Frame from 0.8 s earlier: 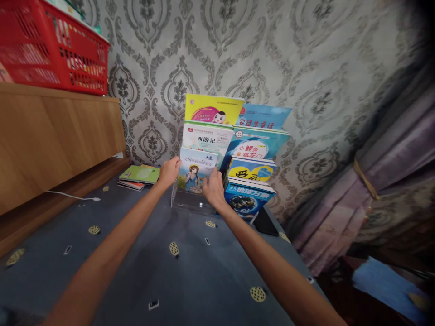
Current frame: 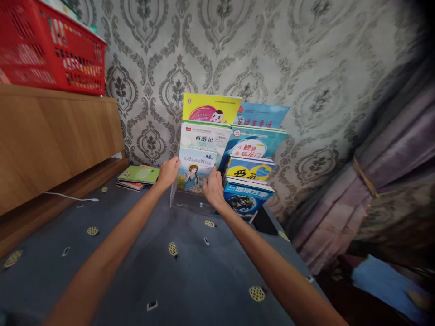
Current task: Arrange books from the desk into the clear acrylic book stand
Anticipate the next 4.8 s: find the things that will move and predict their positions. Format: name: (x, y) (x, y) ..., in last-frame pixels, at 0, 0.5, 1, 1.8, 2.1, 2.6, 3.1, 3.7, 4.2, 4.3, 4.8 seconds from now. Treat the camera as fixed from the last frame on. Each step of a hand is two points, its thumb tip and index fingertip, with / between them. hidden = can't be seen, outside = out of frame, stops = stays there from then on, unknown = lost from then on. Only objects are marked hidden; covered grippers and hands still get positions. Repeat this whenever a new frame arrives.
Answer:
left hand: (179, 161)/(180, 166) (178, 161)/(180, 166) (178, 162)/(179, 166) (178, 164)/(178, 168) (177, 166)/(177, 170) (175, 170)/(174, 170) (174, 213)/(176, 217) (160, 198)/(162, 199) (154, 183)/(150, 177) (154, 182)/(150, 178) (152, 185)/(149, 183)
right hand: (206, 178)/(212, 165) (205, 180)/(210, 167) (205, 180)/(211, 167) (205, 185)/(209, 172) (204, 187)/(208, 172) (203, 207)/(205, 188) (198, 250)/(190, 231) (194, 245)/(183, 239) stops

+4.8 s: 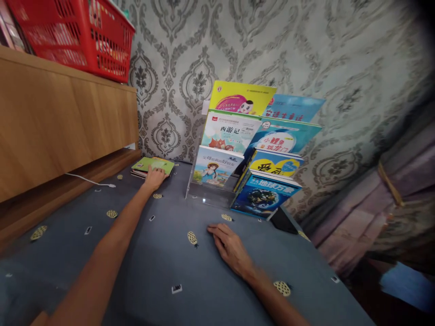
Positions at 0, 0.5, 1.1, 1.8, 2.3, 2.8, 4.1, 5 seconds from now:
green book with boy playing guitar on cover: (154, 166) (150, 180) (145, 191) (146, 191) (145, 191) (147, 195) (199, 260) (238, 297)
left hand: (168, 175)/(164, 173) (160, 195)/(154, 196) (160, 205)/(156, 192) (155, 208)/(157, 198) (149, 204)/(157, 201) (152, 208)/(158, 207) (191, 244)/(190, 225) unknown
right hand: (215, 234)/(204, 231) (214, 235)/(203, 232) (213, 234)/(204, 232) (212, 236)/(204, 233) (213, 237)/(205, 234) (214, 239)/(206, 236) (218, 245)/(210, 235) outside/(259, 299)

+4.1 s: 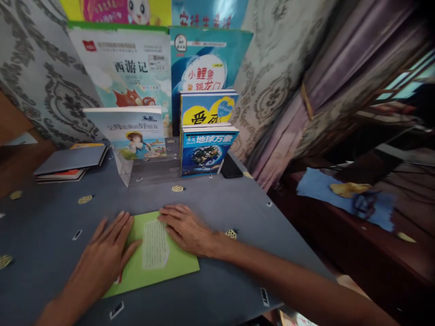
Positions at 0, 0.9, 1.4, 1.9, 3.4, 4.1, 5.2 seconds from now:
green book with boy playing guitar on cover: (151, 251) (188, 273) (189, 253) (191, 227) (188, 230) (186, 231) (180, 236)
right hand: (164, 229)/(156, 221) (219, 299)/(206, 267) unknown

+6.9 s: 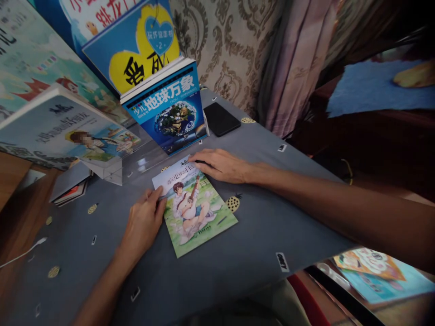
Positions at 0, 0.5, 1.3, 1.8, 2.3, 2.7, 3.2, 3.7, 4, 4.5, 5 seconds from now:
green book with boy playing guitar on cover: (192, 203) (192, 197) (192, 199) (189, 196) (194, 203) (194, 200) (187, 202) (183, 199) (185, 202) (191, 201) (189, 202)
left hand: (162, 197)/(163, 187) (224, 226)/(219, 207) (221, 222)/(219, 211) (213, 225)/(215, 212) (170, 192)/(170, 178) (164, 193)/(164, 177) (163, 193)/(165, 177) (153, 191)/(160, 174) (149, 188)/(155, 172) (153, 188)/(156, 172) (168, 202)/(159, 172)
right hand: (194, 165)/(186, 163) (193, 166)/(191, 171) (197, 185)/(188, 176) (219, 227)/(193, 181) (183, 191)/(177, 168) (185, 183)/(180, 160) (206, 217)/(187, 191) (162, 265)/(151, 234) (157, 240)/(147, 217) (177, 186)/(171, 169) (189, 189)/(177, 166)

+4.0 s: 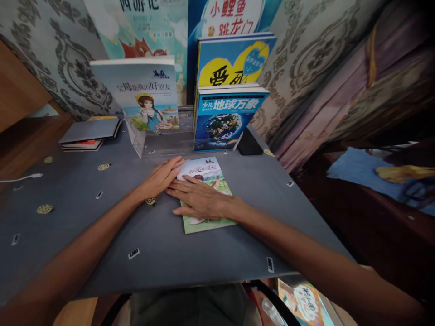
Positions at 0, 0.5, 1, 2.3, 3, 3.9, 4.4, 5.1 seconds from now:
green book with boy playing guitar on cover: (205, 193) (207, 194) (207, 194) (202, 194) (206, 193) (206, 192) (210, 193) (194, 184)
left hand: (179, 168)/(184, 157) (181, 170)/(183, 158) (188, 187)/(187, 159) (192, 228)/(193, 183) (181, 212)/(186, 189) (182, 172)/(176, 162) (187, 155)/(189, 165) (156, 169)/(165, 178)
right hand: (171, 214)/(163, 192) (201, 177)/(196, 161) (210, 184)/(204, 161) (218, 209)/(217, 183) (184, 267)/(167, 244) (209, 175)/(208, 161) (216, 170)/(217, 156) (209, 191)/(200, 176)

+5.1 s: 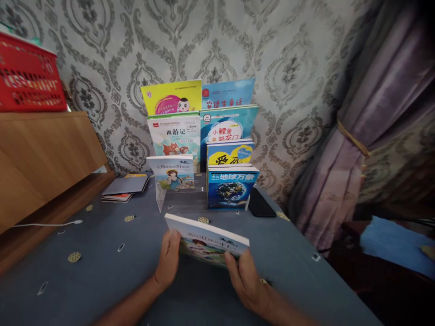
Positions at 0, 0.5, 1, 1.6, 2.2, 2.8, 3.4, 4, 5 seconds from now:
green book with boy playing guitar on cover: (206, 245) (208, 250) (210, 247) (207, 232) (192, 215) (169, 180) (173, 169) stops
left hand: (175, 227)/(180, 236) (181, 232)/(187, 236) (177, 231)/(186, 234) (173, 219)/(182, 224) (167, 215)/(169, 212) (148, 184)/(150, 178) (156, 168)/(155, 169) (158, 171)/(159, 172) (155, 161)/(158, 168)
right hand: (220, 255)/(212, 237) (225, 267)/(212, 251) (226, 267)/(217, 246) (226, 241)/(219, 234) (211, 223)/(210, 226) (194, 183)/(183, 172) (189, 170)/(186, 167) (188, 176)/(191, 159) (189, 172)/(191, 153)

